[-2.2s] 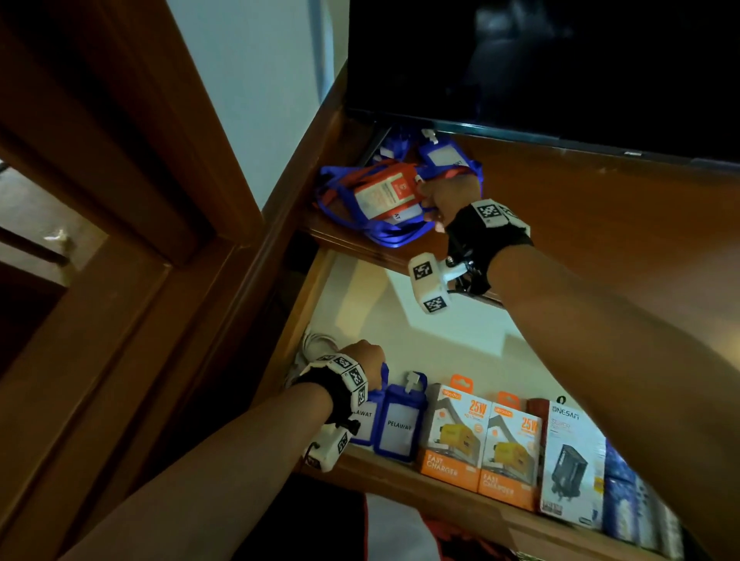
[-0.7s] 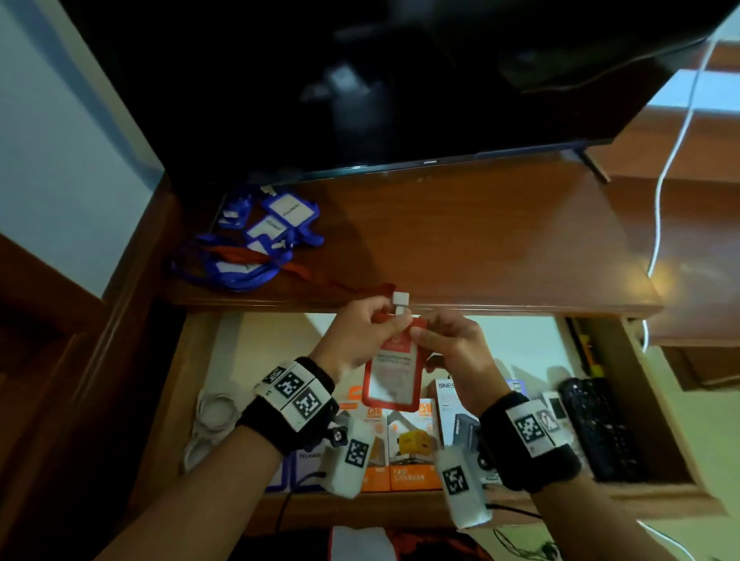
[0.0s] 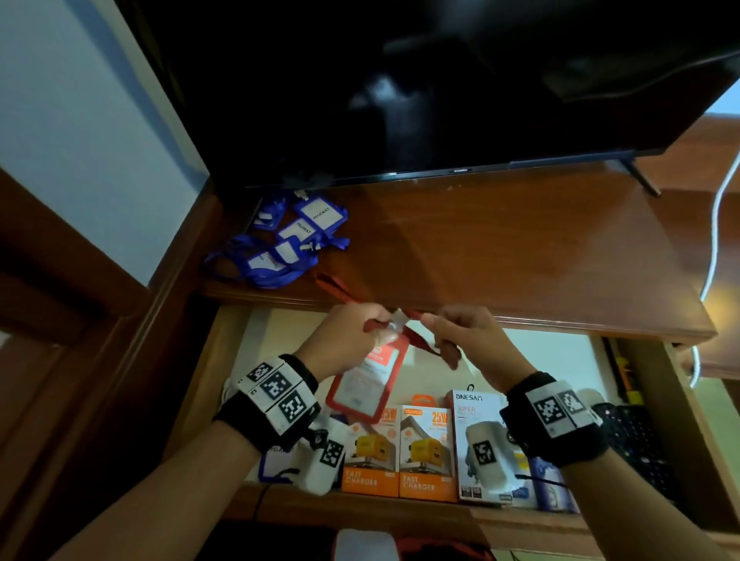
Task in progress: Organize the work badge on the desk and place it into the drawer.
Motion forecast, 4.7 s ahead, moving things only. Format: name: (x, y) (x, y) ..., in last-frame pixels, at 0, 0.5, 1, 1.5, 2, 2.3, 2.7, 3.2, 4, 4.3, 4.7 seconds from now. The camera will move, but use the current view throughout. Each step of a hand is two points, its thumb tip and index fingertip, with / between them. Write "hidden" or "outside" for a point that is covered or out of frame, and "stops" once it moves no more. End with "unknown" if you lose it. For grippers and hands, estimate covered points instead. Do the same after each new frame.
red badge holder with lanyard: (368, 379) (401, 349) (412, 399) (395, 283) (411, 392) (415, 330) (393, 324) (398, 377) (318, 396) (301, 436) (312, 448)
left hand: (396, 329)/(398, 322) (396, 297)/(399, 297) (386, 371)/(382, 372) (358, 288)/(360, 288) (383, 358)/(369, 364) (374, 324)/(376, 324) (363, 313)/(363, 312) (364, 341)/(374, 335) (299, 362)/(298, 364) (314, 398)/(306, 401) (324, 414)/(314, 419)
right hand: (422, 315)/(436, 343) (405, 326)/(396, 325) (401, 377)/(419, 387) (400, 347)/(407, 369) (407, 343)/(417, 349) (407, 349)/(405, 343) (377, 357)/(383, 381) (386, 343)/(390, 360) (368, 344)/(355, 353) (330, 289)/(325, 299) (286, 239)/(281, 236)

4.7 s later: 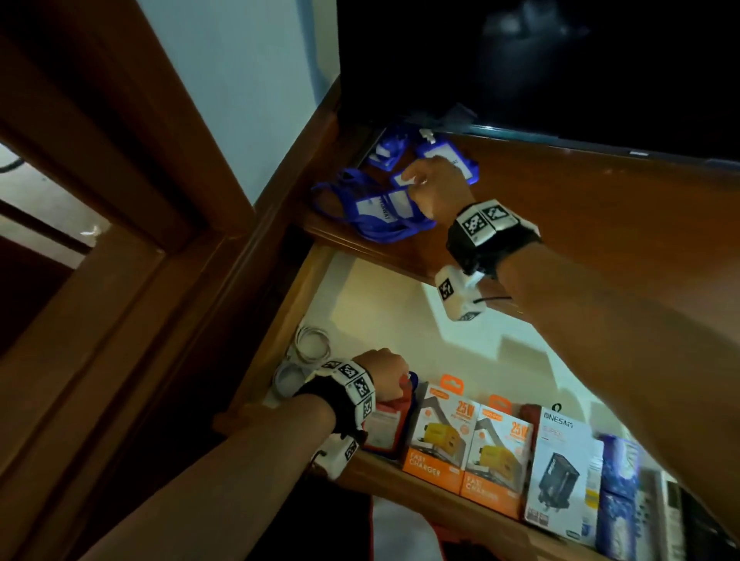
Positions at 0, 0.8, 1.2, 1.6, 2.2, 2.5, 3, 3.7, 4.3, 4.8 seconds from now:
red badge holder with lanyard: (386, 423) (397, 412) stops
blue badge holder with lanyard: (384, 208) (399, 188) (512, 105) outside (648, 267) (652, 263) (601, 316) (679, 187) outside hidden
left hand: (400, 389)/(387, 390) (408, 338)/(406, 324) (417, 239)/(422, 231) (517, 165)/(527, 133) (639, 250)/(627, 254) (644, 230)/(644, 218) (611, 283)/(617, 245) (602, 163)/(609, 153) outside outside
right hand: (414, 191)/(405, 184) (417, 195)/(430, 194) (530, 112)/(540, 100) outside (725, 284)/(737, 313) (697, 274)/(673, 281) (597, 302)/(628, 328) (630, 255)/(635, 293) outside outside

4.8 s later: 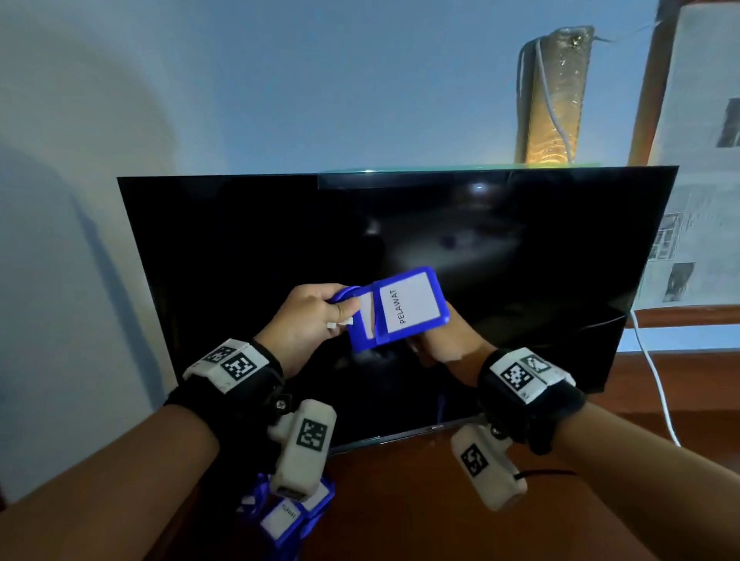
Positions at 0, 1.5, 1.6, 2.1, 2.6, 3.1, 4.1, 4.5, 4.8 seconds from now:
blue badge holder with lanyard: (394, 309) outside outside outside outside outside outside stops
blue badge holder with lanyard: (281, 520) (281, 520) (281, 520) (281, 520) (281, 520) (270, 522) (293, 501) (348, 463) (421, 541)
left hand: (355, 306)/(367, 302) outside outside outside outside outside outside outside outside/(358, 552)
right hand: (405, 328)/(408, 333) outside outside outside (263, 536)/(258, 518) (262, 540)/(278, 507) (294, 508)/(290, 484) (351, 453)/(346, 451) (430, 520)/(422, 510)

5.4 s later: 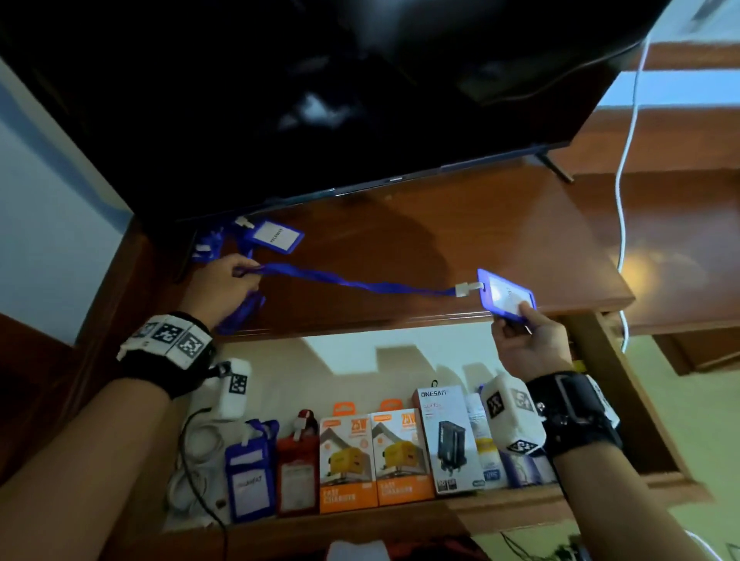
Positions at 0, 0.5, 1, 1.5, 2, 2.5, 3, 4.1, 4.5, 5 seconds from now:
blue badge holder with lanyard: (506, 297) (420, 308) (376, 329) (345, 372) (368, 365) (374, 403) (336, 298) (283, 391) (298, 395) (303, 392)
left hand: (263, 282)/(261, 275) (415, 303)/(404, 328) (363, 296)/(365, 289) (352, 338)/(361, 334) (367, 345)/(366, 328) (358, 382)/(357, 377) (315, 303)/(309, 308) (274, 377)/(269, 377) (269, 393)/(270, 387) (281, 380)/(282, 369)
right hand: (514, 303)/(512, 300) (426, 327)/(419, 321) (421, 305)/(413, 307) (381, 324)/(387, 346) (379, 341)/(388, 356) (371, 370)/(395, 380) (371, 357)/(374, 376) (300, 401)/(305, 414) (289, 379)/(289, 388) (301, 394)/(297, 387)

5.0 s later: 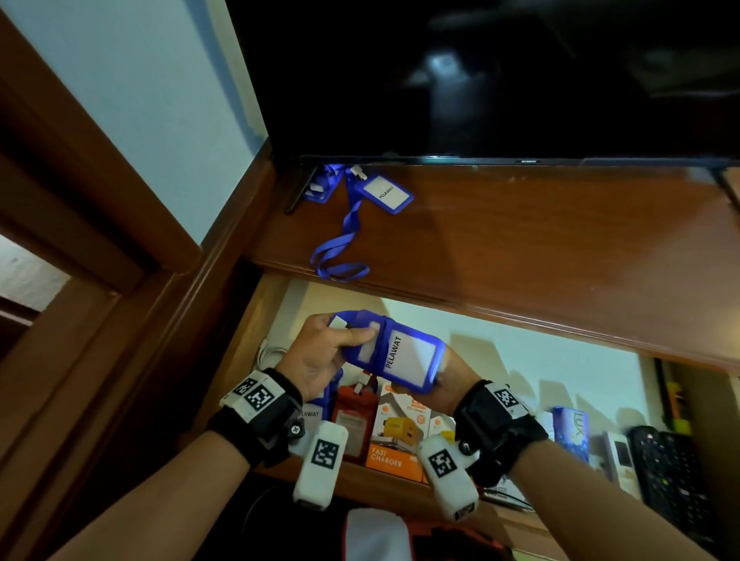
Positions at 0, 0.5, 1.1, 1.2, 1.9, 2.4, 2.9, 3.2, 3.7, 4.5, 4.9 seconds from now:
blue badge holder with lanyard: (397, 352) (339, 389) (351, 426) (348, 426) (351, 415) stops
blue badge holder with lanyard: (386, 193) (386, 193) (376, 188) (378, 191) (450, 295) (433, 352) (393, 383) (387, 367) (426, 356) (450, 319) (425, 356)
left hand: (373, 333)/(376, 323) (344, 364)/(341, 356) (356, 415)/(358, 384) (357, 415)/(360, 377) (374, 321)/(376, 321) (448, 314)/(445, 315) (427, 367)/(425, 364) (415, 334)/(414, 338) (434, 314)/(436, 320) (404, 315)/(409, 307) (402, 331)/(401, 328)
right hand: (387, 352)/(386, 345) (418, 284)/(406, 288) (374, 208)/(392, 186) (375, 210)/(390, 192) (444, 306)/(459, 293) (441, 340)/(440, 334) (444, 333)/(457, 372) (454, 338)/(453, 360) (452, 325)/(449, 334) (456, 345)/(457, 348) (428, 358)/(429, 363)

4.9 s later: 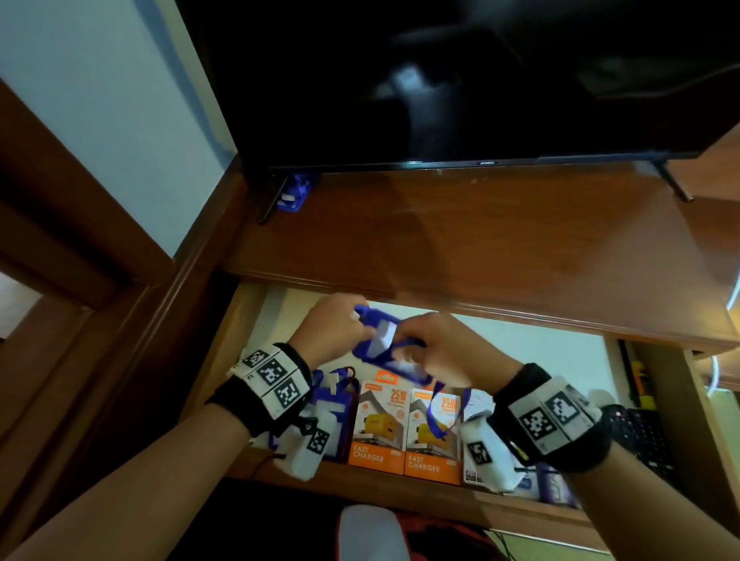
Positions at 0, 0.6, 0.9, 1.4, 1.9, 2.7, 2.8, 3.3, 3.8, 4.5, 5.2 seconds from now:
blue badge holder with lanyard: (392, 346) (397, 305) (373, 314) (363, 384) (340, 336) (290, 419) stops
blue badge holder wrapped in lanyard: (294, 193) (294, 193) (294, 193) (294, 193) (294, 193) (294, 193) (294, 193) (294, 193) (294, 201) (344, 272) (420, 328)
left hand: (372, 326)/(370, 323) (361, 300)/(360, 294) (344, 298)/(339, 298) (337, 346)/(333, 343) (293, 317)/(303, 311) (286, 383)/(290, 384) (291, 387)/(291, 389) (294, 385)/(285, 374) (281, 320)/(281, 322) (312, 298)/(316, 312) (413, 323)/(419, 321)
right hand: (396, 349)/(398, 354) (381, 339)/(380, 356) (368, 353)/(371, 371) (369, 334)/(373, 344) (319, 334)/(313, 334) (327, 294)/(325, 297) (315, 270)/(313, 274) (275, 224)/(294, 203) (280, 240)/(295, 210) (364, 300)/(367, 294) (439, 326)/(450, 316)

